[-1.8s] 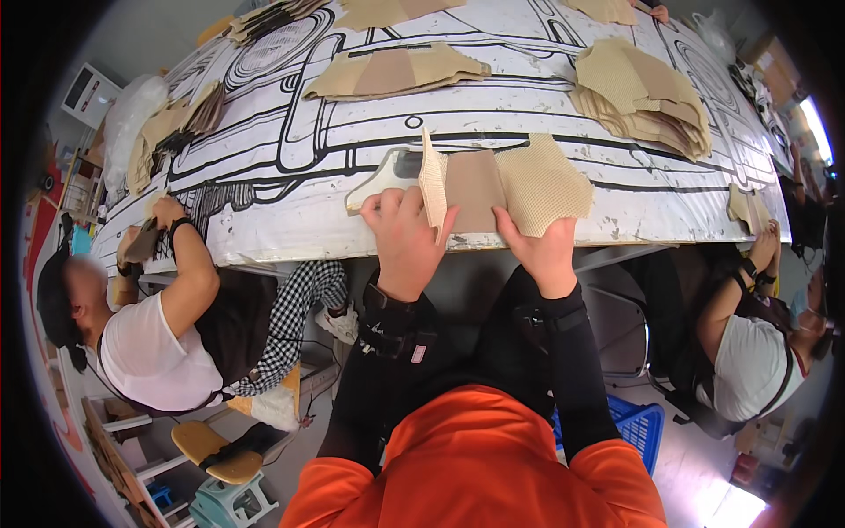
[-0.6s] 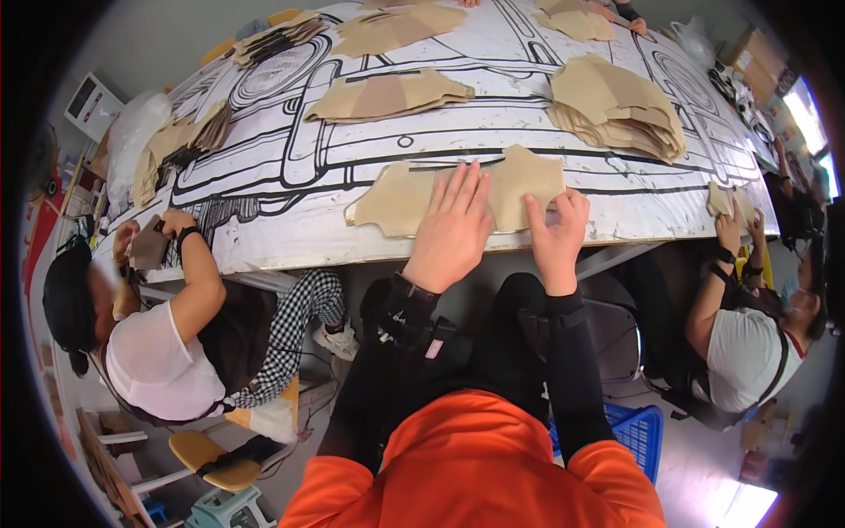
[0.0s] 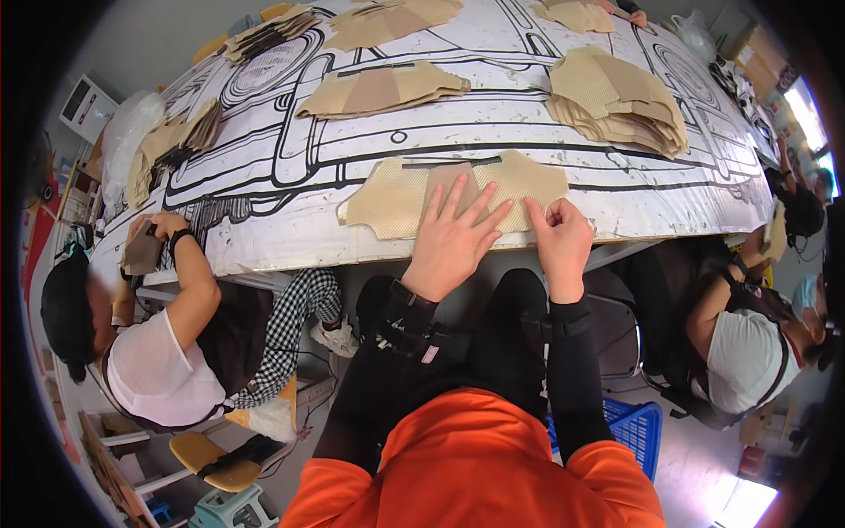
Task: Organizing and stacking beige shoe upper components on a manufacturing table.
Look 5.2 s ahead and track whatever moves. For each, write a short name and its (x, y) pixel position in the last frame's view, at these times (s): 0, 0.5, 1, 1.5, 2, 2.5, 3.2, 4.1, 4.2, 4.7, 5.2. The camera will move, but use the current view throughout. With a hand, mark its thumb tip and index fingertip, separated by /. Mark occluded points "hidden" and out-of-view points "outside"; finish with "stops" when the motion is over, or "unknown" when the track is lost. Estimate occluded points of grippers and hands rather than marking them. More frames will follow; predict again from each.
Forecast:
left hand: (495, 234)/(511, 201) (427, 211)/(415, 198) (393, 222)/(368, 197) (421, 248)/(425, 211) (419, 245)/(419, 217) (422, 254)/(414, 196) (453, 221)/(442, 183) (446, 226)/(445, 194) (452, 229)/(451, 194) (444, 235)/(444, 196) (445, 229)/(446, 193)
right hand: (529, 201)/(550, 224) (515, 215)/(521, 196) (449, 227)/(439, 201) (446, 247)/(438, 208) (449, 246)/(441, 228) (448, 248)/(441, 209) (463, 225)/(463, 186) (467, 225)/(465, 191) (467, 225)/(464, 190) (468, 224)/(467, 185) (466, 226)/(460, 190)

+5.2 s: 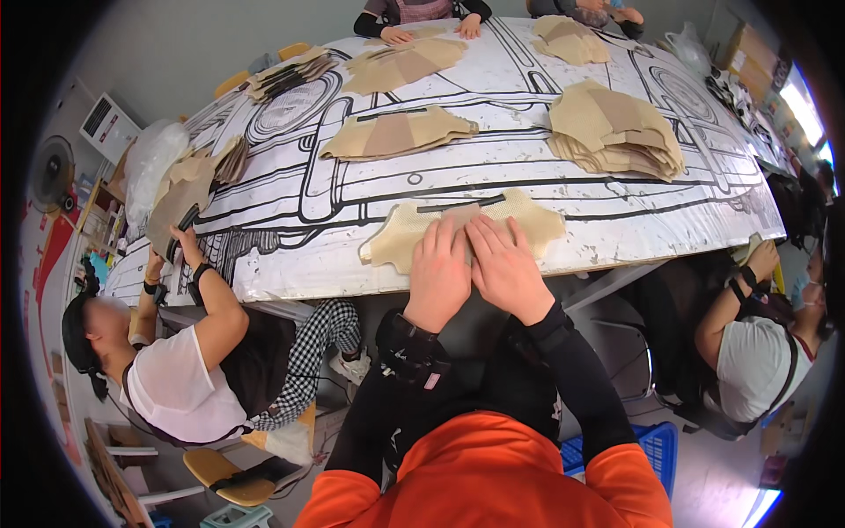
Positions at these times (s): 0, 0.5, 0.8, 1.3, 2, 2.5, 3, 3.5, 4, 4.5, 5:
left hand: (460, 262)/(460, 230) (467, 242)/(467, 218) (448, 231)/(439, 202) (445, 224)/(445, 210) (445, 216)/(441, 206) (458, 248)/(466, 221) (468, 264)/(463, 224) (468, 267)/(463, 230) (470, 267)/(463, 228) (464, 262)/(465, 229) (451, 258)/(453, 227)
right hand: (479, 259)/(473, 226) (474, 237)/(469, 223) (474, 238)/(466, 212) (470, 220)/(468, 204) (472, 211)/(478, 206) (478, 243)/(476, 218) (479, 255)/(475, 218) (476, 258)/(472, 226) (479, 256)/(474, 224) (480, 257)/(466, 224) (489, 250)/(475, 222)

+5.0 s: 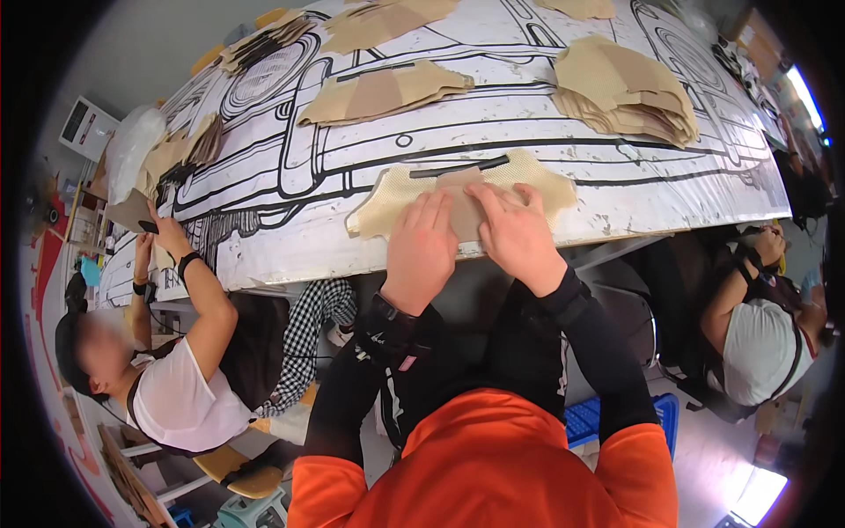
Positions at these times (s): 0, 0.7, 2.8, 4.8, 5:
left hand: (448, 229)/(449, 194) (459, 242)/(453, 204) (406, 239)/(368, 203) (423, 218)/(395, 191) (407, 192)/(361, 159)
right hand: (490, 219)/(474, 189) (476, 237)/(471, 199) (525, 232)/(545, 186) (508, 206)/(523, 183) (531, 179)/(541, 148)

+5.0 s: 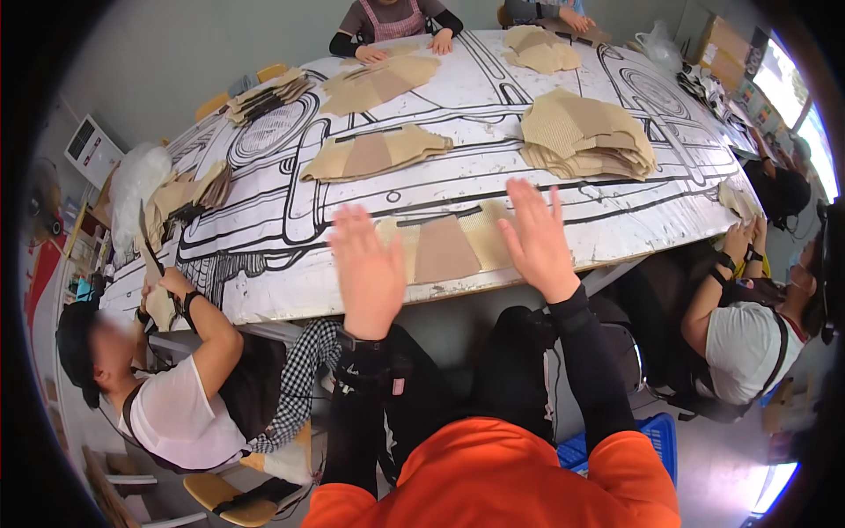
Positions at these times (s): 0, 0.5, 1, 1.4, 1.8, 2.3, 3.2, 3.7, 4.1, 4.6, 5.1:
left hand: (397, 237)/(359, 208) (429, 245)/(400, 216) (447, 269)/(439, 233) (409, 274)/(383, 247) (457, 279)/(438, 236) (426, 293)/(394, 257) (443, 296)/(403, 256) (414, 282)/(389, 252) (448, 264)/(411, 237) (431, 266)/(387, 242) unknown
right hand: (502, 222)/(510, 195) (470, 246)/(484, 207) (455, 278)/(458, 236) (500, 264)/(512, 229) (482, 277)/(490, 222) (489, 284)/(501, 244) (489, 276)/(506, 237) (495, 263)/(511, 232) (489, 263)/(504, 232) (522, 257)/(538, 226) (486, 260)/(510, 230)

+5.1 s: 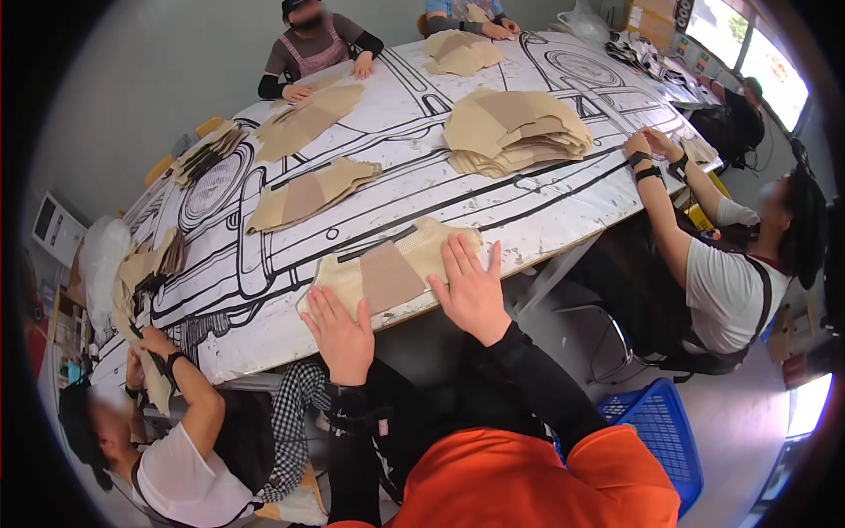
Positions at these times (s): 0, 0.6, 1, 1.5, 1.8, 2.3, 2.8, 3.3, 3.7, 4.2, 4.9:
right hand: (432, 278)/(449, 243) (436, 280)/(451, 244) (423, 299)/(422, 256) (442, 286)/(447, 252) (458, 267)/(465, 238) (395, 313)/(384, 294) (398, 313)/(385, 293) (401, 311)/(388, 291) (457, 285)/(434, 265) (448, 259)/(444, 251) (475, 258)/(464, 248)

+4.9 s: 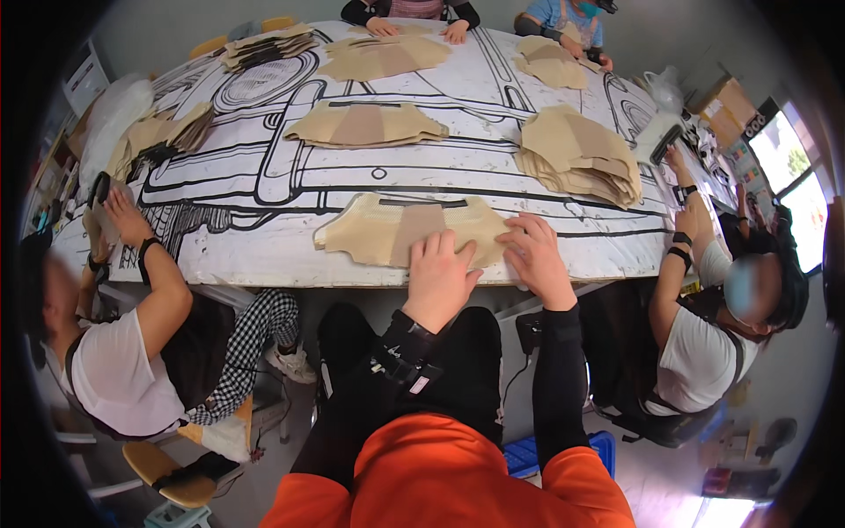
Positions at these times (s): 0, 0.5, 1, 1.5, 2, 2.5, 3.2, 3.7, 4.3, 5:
left hand: (479, 273)/(477, 244) (465, 263)/(464, 235) (460, 267)/(460, 240) (465, 266)/(464, 239) (448, 271)/(449, 244) (422, 278)/(410, 241) (424, 258)/(420, 220) (414, 237)/(412, 223) (391, 234)/(381, 218) (383, 230)/(348, 197)
right hand: (507, 252)/(501, 240) (494, 228)/(493, 221) (494, 234)/(498, 218) (535, 233)/(537, 223) (472, 263)/(468, 252) (430, 278)/(435, 248) (431, 257)/(443, 227) (432, 244)/(438, 221) (455, 238)/(461, 222) (423, 272)/(438, 234)

